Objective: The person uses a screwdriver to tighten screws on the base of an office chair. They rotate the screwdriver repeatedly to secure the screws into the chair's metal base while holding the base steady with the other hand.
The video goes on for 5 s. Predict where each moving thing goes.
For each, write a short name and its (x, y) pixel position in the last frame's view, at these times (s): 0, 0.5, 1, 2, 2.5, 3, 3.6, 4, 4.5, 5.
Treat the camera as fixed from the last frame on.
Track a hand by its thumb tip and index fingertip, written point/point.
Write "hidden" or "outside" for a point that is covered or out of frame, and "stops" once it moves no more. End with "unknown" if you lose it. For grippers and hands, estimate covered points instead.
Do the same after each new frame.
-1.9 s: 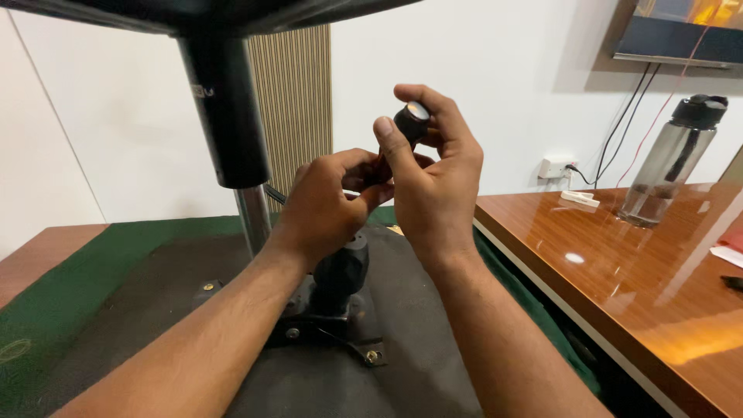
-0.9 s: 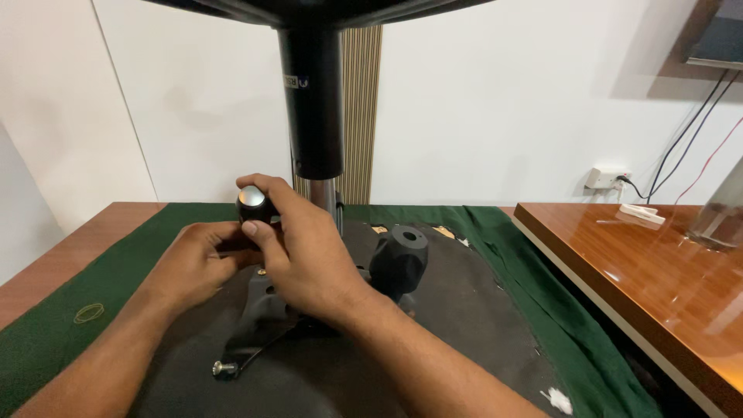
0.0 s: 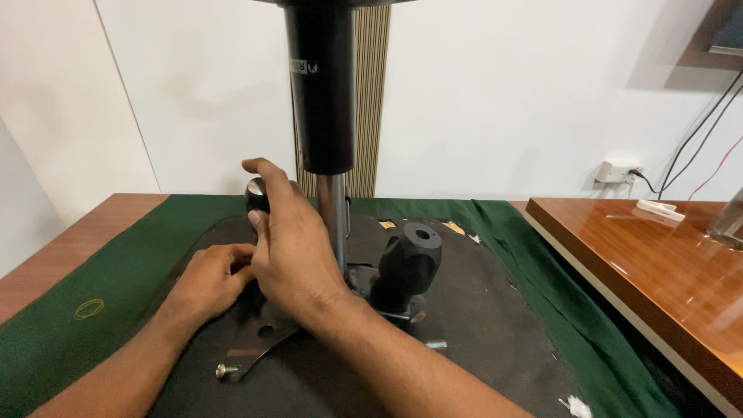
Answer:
black and red screwdriver: (258, 207) (257, 197) (253, 191) (254, 190) (262, 179) (263, 184) (253, 181) (259, 184) (257, 188) (251, 176)
left hand: (256, 267)/(262, 253) (262, 262)/(262, 255) (263, 261)/(266, 258) (262, 249)/(262, 237) (270, 260)/(266, 247) (267, 267)/(258, 269) (268, 266)/(260, 270) (268, 269)/(263, 274) (266, 273)/(253, 274) (269, 273)/(258, 272)
right hand: (258, 211)/(252, 166) (260, 187)/(256, 140) (255, 180)/(241, 140) (260, 170)/(241, 147) (243, 168)/(241, 151) (250, 177)/(250, 154) (252, 168)/(236, 145) (239, 172)/(230, 157) (234, 170)/(229, 159) (253, 164)/(236, 149)

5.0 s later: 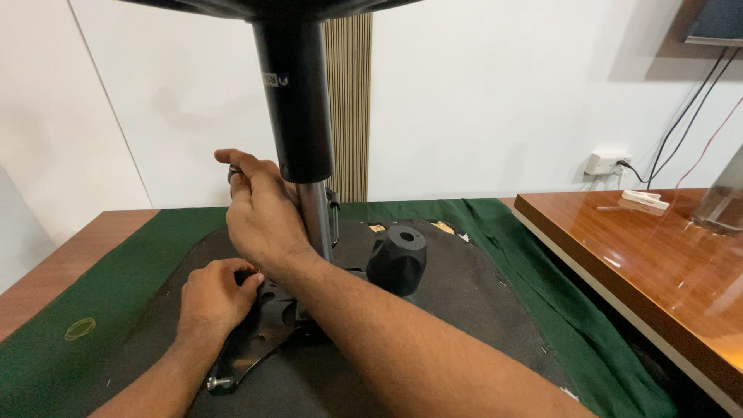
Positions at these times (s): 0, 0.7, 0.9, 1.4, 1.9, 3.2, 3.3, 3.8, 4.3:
right hand: (234, 173)/(218, 160) (222, 178)/(213, 169) (227, 183)/(215, 171) (231, 185)/(235, 167) (240, 173)/(226, 158) (227, 187)/(224, 167) (229, 183)/(221, 158) (218, 182)/(219, 167) (218, 189)/(223, 179)

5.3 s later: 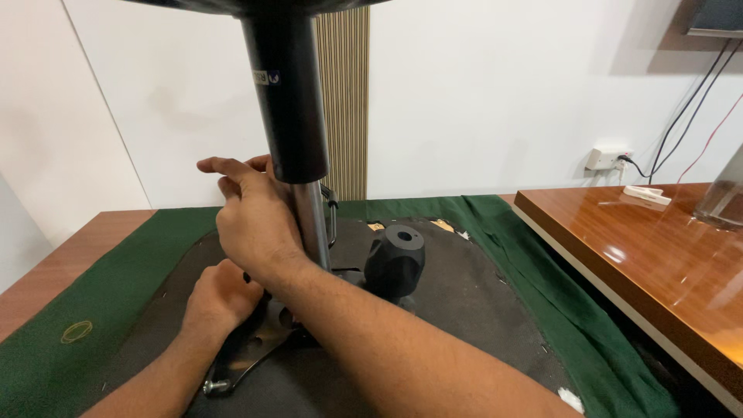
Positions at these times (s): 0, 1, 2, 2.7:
left hand: (259, 282)/(250, 290) (259, 278)/(250, 274) (272, 281)/(257, 275) (264, 276)/(257, 271)
right hand: (228, 193)/(208, 175) (232, 184)/(229, 172) (214, 187)/(216, 178) (228, 176)/(231, 180)

